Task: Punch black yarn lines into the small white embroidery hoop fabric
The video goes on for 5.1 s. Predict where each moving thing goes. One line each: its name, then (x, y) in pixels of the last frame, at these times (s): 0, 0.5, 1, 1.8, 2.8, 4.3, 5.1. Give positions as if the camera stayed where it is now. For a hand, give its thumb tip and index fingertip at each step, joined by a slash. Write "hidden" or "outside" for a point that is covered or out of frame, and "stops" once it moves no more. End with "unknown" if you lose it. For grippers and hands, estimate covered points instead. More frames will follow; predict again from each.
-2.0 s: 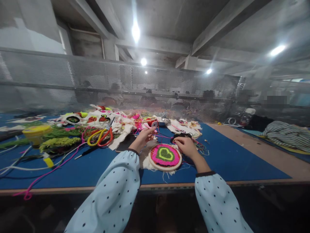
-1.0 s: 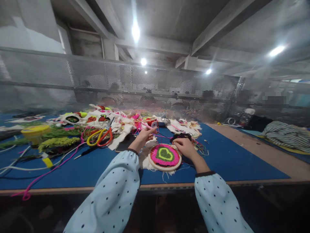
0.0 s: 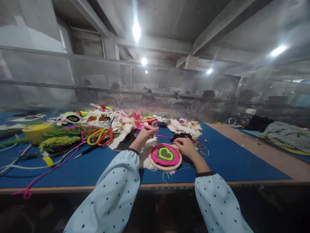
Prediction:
pink punch needle: (149, 127) (150, 126) (149, 126) (148, 125) (149, 124) (158, 132) (155, 128)
left hand: (159, 128)/(156, 131) (158, 130)/(156, 123) (158, 127)/(156, 129) (158, 128)/(157, 125) (155, 124)/(155, 126) (166, 136)/(163, 137) (162, 129)/(160, 131)

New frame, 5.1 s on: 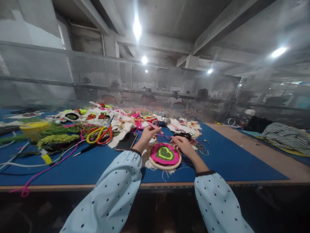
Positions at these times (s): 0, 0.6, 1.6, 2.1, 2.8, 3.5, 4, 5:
pink punch needle: (155, 127) (152, 128) (149, 124) (163, 135) (162, 133) (153, 124) (141, 123) (145, 125)
left hand: (162, 128)/(160, 130) (157, 125)/(157, 130) (153, 126)/(152, 128) (163, 138)/(160, 139) (161, 137)/(158, 139) (158, 127)/(157, 130) (149, 120)/(148, 125) (149, 121)/(148, 128)
right hand: (173, 137)/(172, 143) (171, 142)/(174, 146) (211, 136)/(210, 139) (168, 128)/(167, 135) (174, 128)/(173, 128) (175, 127)/(174, 128) (163, 133)/(163, 136) (198, 130)/(199, 128)

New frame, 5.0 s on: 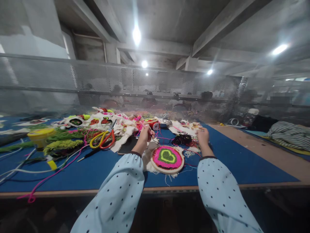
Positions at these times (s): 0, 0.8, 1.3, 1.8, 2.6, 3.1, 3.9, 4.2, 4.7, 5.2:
pink punch needle: (147, 129) (157, 131) (152, 131) (153, 132) (162, 140) stops
left hand: (150, 124)/(150, 131) (158, 126)/(158, 133) (154, 128)/(156, 133) (157, 128)/(158, 134) (166, 139)/(160, 144) (166, 141)/(161, 145) (166, 140)/(161, 144) (165, 141)/(162, 143) (165, 141)/(168, 141) (164, 140)/(167, 140)

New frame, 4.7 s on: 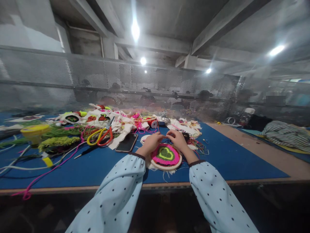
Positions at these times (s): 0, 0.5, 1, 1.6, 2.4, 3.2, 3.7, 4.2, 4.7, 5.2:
right hand: (167, 136)/(167, 137) (170, 131)/(170, 132) (171, 131)/(171, 132) (167, 135)/(168, 136) (174, 129)/(172, 132) (168, 134)/(167, 136) (173, 129)/(171, 132) stops

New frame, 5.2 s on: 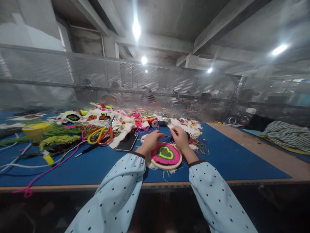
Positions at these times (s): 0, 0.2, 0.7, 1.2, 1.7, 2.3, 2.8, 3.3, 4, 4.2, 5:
pink punch needle: (162, 135) (162, 135) (162, 136) (161, 134) (161, 134) (161, 135) (159, 135) (160, 135) (160, 135) (149, 125) (132, 133)
black yarn: (188, 137) (188, 137) (188, 137) (188, 137) (188, 137) (188, 137) (188, 137) (186, 135) (185, 136) (186, 136) (180, 135)
left hand: (162, 136)/(165, 136) (160, 136)/(164, 135) (157, 135)/(162, 132) (161, 136)/(166, 134) (164, 135)/(166, 133) (164, 135)/(166, 132) (164, 135)/(165, 132) (164, 136)/(165, 132) (166, 134)/(166, 137) (156, 124)/(156, 129) (123, 118)/(128, 121)
right hand: (171, 130)/(170, 133) (177, 127)/(175, 131) (171, 137)/(172, 138) (165, 134)/(165, 137) (166, 134)/(168, 134) (167, 134)/(169, 134) (167, 132)/(167, 133) (169, 132)/(170, 133) (165, 134)/(167, 134) (168, 132)/(169, 133) (173, 137)/(173, 137)

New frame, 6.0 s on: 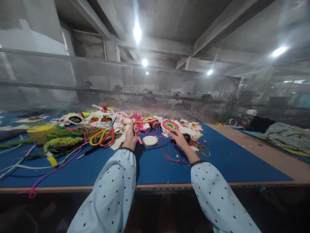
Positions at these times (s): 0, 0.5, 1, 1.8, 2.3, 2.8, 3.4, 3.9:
pink punch needle: (138, 137) (139, 137) (137, 136) (137, 136) (138, 138) (139, 137) (143, 139) (152, 140)
small white embroidery hoop: (150, 140) (154, 145) (158, 151) (157, 158) (167, 158) (163, 164) (164, 161) (164, 161)
left hand: (132, 122)/(135, 123) (134, 121)/(138, 123) (135, 120)/(138, 122) (134, 122)/(137, 123) (136, 122)/(139, 124) (137, 122)/(139, 124) (150, 123)/(152, 127) (155, 126)/(157, 126)

